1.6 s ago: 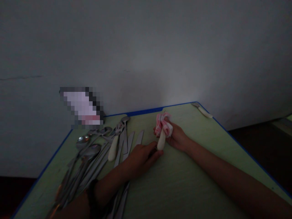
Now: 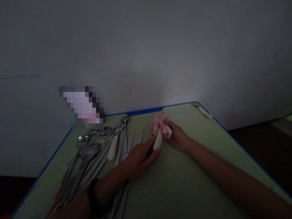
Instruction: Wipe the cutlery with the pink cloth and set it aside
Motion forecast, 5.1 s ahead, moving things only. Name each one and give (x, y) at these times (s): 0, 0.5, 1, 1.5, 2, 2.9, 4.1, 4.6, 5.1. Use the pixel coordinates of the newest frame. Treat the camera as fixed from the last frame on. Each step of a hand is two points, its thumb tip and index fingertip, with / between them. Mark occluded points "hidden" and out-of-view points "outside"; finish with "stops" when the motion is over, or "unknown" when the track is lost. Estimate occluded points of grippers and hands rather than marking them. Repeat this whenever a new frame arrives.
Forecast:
left hand: (160, 151)/(157, 154) (160, 153)/(158, 156) (161, 153)/(157, 157) (160, 150)/(156, 156) (159, 150)/(156, 155) (159, 152)/(154, 158) (160, 152)/(153, 162) (158, 149)/(155, 160) (160, 151)/(156, 160)
right hand: (162, 123)/(158, 124) (162, 120)/(158, 123) (162, 120)/(158, 124) (162, 120)/(159, 124) (161, 129)/(158, 124) (168, 116)/(160, 122) (165, 118)/(157, 122) (172, 117)/(167, 115) (169, 119)/(165, 116)

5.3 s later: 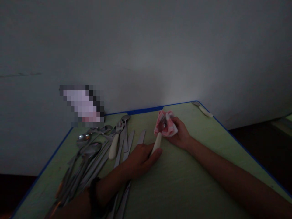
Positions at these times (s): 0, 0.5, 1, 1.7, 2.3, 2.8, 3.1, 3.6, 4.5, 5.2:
pink and white cloth: (166, 123) (169, 122) (168, 123) (168, 123) (168, 123) (167, 123) (166, 123) (163, 122) (162, 120) (160, 127)
left hand: (161, 151)/(156, 160) (162, 152)/(157, 159) (162, 152)/(157, 160) (161, 150)/(158, 157) (162, 151)/(157, 158) (162, 152)/(157, 159) (162, 151)/(156, 159) (163, 152)/(156, 158) (159, 145)/(156, 153) (162, 149)/(158, 156)
right hand: (168, 119)/(164, 116) (172, 114)/(163, 114) (169, 115)/(161, 114) (174, 118)/(164, 115) (172, 117)/(164, 118) (170, 118)/(164, 116) (169, 117)/(163, 117) (162, 123)/(161, 125) (164, 117)/(161, 121) (159, 126)/(159, 127)

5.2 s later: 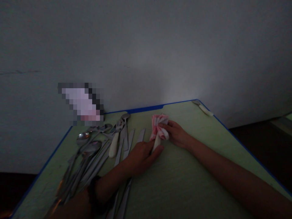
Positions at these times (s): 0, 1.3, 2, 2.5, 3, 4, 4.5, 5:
white-handled fork: (158, 137) (162, 129) (161, 130) (159, 127) (157, 124) (140, 132) (145, 128) (146, 128)
pink and white cloth: (160, 126) (163, 123) (162, 124) (159, 126) (160, 127) (153, 137) (163, 127) hidden
left hand: (162, 147)/(158, 154) (161, 146)/(159, 151) (161, 147)/(160, 153) (160, 143)/(157, 152) (159, 142)/(155, 150) (131, 122)/(133, 130) (145, 128)/(146, 128) (144, 128)/(142, 128)
right hand: (159, 125)/(159, 125) (164, 118)/(159, 122) (162, 119)/(159, 125) (161, 123)/(157, 126) (161, 125)/(157, 127) (152, 145)/(148, 138) (163, 125)/(162, 135) unknown

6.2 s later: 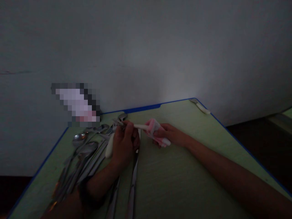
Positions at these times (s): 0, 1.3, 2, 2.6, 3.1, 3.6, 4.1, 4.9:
white-handled fork: (135, 126) (132, 128) (155, 129) (155, 133) (153, 131) stops
pink and white cloth: (156, 132) (159, 122) (165, 118) (163, 122) (160, 120) (159, 119) stops
left hand: (134, 123)/(132, 128) (144, 129)/(145, 127) (149, 136)/(151, 148) (156, 140)/(158, 145) (154, 137)/(158, 140) (153, 136)/(157, 139) (154, 137)/(158, 140) (151, 135)/(158, 138)
right hand: (154, 135)/(153, 138) (162, 114)/(155, 124) (169, 110)/(158, 112) (167, 112)/(157, 119) (162, 116)/(157, 118) (166, 112)/(156, 114) (165, 115)/(157, 114) (163, 115)/(155, 117)

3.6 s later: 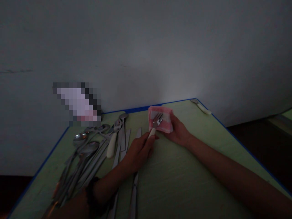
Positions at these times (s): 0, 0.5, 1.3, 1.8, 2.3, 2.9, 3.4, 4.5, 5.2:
pink and white cloth: (161, 119) (161, 117) (160, 118) (161, 117) (161, 118) (165, 115) (164, 116) (167, 115) (162, 117)
left hand: (155, 136)/(159, 139) (156, 137)/(159, 140) (153, 135)/(159, 138) (155, 138)/(153, 133) (155, 137)/(156, 136) (153, 136)/(155, 132) (153, 135)/(156, 132) (153, 135)/(156, 132) (154, 135)/(154, 135)
right hand: (168, 112)/(158, 114) (167, 115)/(158, 114) (165, 116)/(157, 117) (170, 111)/(158, 113) (170, 111)/(157, 113) (173, 110)/(162, 109) (171, 111)/(160, 110) (174, 110)/(164, 108) (174, 110)/(162, 111)

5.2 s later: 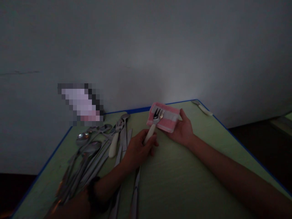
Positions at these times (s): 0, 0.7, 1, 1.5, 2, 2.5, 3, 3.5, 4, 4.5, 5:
white-handled fork: (153, 127) (156, 134) (157, 132) (156, 133) (157, 132) (155, 133) (157, 130) (155, 135) (155, 134) (155, 136) (152, 127)
pink and white cloth: (163, 117) (161, 121) (162, 119) (160, 122) (163, 119) (160, 121) (164, 117) (158, 122) (159, 121) (161, 123) (164, 120)
left hand: (156, 136)/(156, 135) (159, 141)/(159, 140) (159, 140)/(158, 142) (159, 140)/(159, 139) (159, 141)/(158, 141) (158, 142)/(156, 136) (158, 140)/(157, 141) (158, 140)/(157, 137) (159, 141)/(158, 138) (159, 142)/(157, 133) (154, 137)/(155, 139)
right hand: (175, 111)/(163, 112) (162, 121)/(159, 121) (164, 119)/(161, 120) (161, 122)/(159, 121) (164, 119)/(162, 120) (161, 122)/(159, 120) (168, 115)/(164, 116) (160, 122)/(158, 121) (161, 121)/(159, 121) (161, 126)/(158, 121) (165, 116)/(161, 115)

